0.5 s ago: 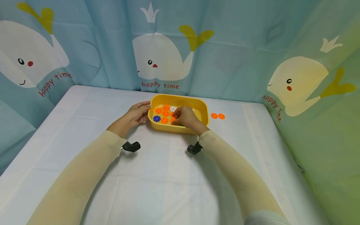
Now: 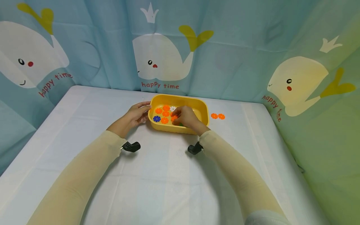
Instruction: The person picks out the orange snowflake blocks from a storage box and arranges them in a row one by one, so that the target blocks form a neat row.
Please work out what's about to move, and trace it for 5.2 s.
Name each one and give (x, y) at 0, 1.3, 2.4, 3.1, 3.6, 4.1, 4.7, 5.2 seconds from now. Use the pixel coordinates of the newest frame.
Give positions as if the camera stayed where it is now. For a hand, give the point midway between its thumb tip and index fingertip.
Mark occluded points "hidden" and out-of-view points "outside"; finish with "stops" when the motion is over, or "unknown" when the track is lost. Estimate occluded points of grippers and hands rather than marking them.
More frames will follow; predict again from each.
orange snowflake block: (174, 119) (181, 118) (190, 116) (193, 115) (199, 115) (209, 115) (222, 115) (227, 115)
right hand: (179, 120) (186, 117) (197, 114) (201, 113) (207, 112) (217, 111) (231, 112) (236, 113)

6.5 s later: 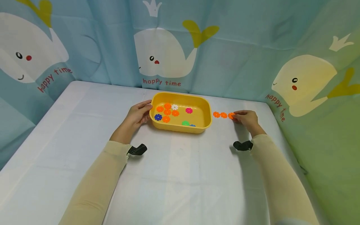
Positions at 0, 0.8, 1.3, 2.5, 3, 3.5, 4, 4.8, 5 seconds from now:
right hand: (241, 115) (240, 113) (224, 101) (185, 109) (183, 111) stops

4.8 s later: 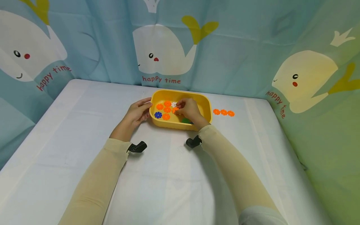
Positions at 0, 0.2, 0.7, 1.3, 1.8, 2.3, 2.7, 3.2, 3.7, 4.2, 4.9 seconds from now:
orange snowflake block: (175, 111) (176, 111) (175, 110) (176, 110) (177, 112) (180, 112) (182, 113) (186, 112) (191, 111) (196, 110) (204, 109)
right hand: (183, 109) (182, 110) (182, 109) (183, 109) (184, 111) (187, 110) (190, 111) (195, 110) (200, 109) (204, 108) (212, 107)

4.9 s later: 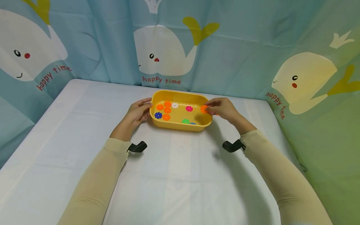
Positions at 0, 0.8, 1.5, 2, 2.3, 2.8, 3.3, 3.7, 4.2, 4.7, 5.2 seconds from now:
orange snowflake block: (204, 109) (213, 110) (217, 115) (217, 118) stops
right hand: (212, 107) (222, 108) (226, 114) (226, 116) (226, 117) (227, 118) (228, 117) (227, 109) (209, 103) (184, 108) (174, 114)

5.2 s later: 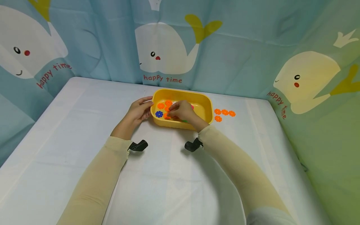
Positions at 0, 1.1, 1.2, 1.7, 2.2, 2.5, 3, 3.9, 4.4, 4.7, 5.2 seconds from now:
orange snowflake block: (167, 116) (166, 116) (167, 116) (166, 115) (167, 115) (168, 116) (170, 116) (177, 116) (183, 115) (187, 113) (191, 112)
right hand: (175, 113) (174, 114) (174, 114) (174, 115) (175, 115) (175, 115) (177, 114) (184, 113) (191, 112) (194, 111) (199, 110)

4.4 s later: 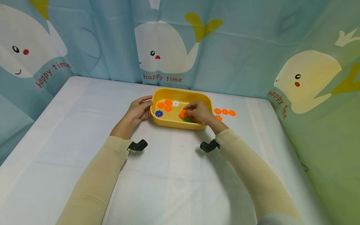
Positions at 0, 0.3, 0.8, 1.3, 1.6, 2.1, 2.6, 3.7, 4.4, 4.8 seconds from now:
orange snowflake block: (183, 114) (187, 112) (191, 111) (197, 110) (201, 110) (209, 109) (216, 110) (225, 115) (227, 118) (227, 119)
right hand: (191, 112) (194, 110) (199, 109) (205, 108) (209, 107) (218, 107) (224, 108) (234, 113) (237, 116) (236, 117)

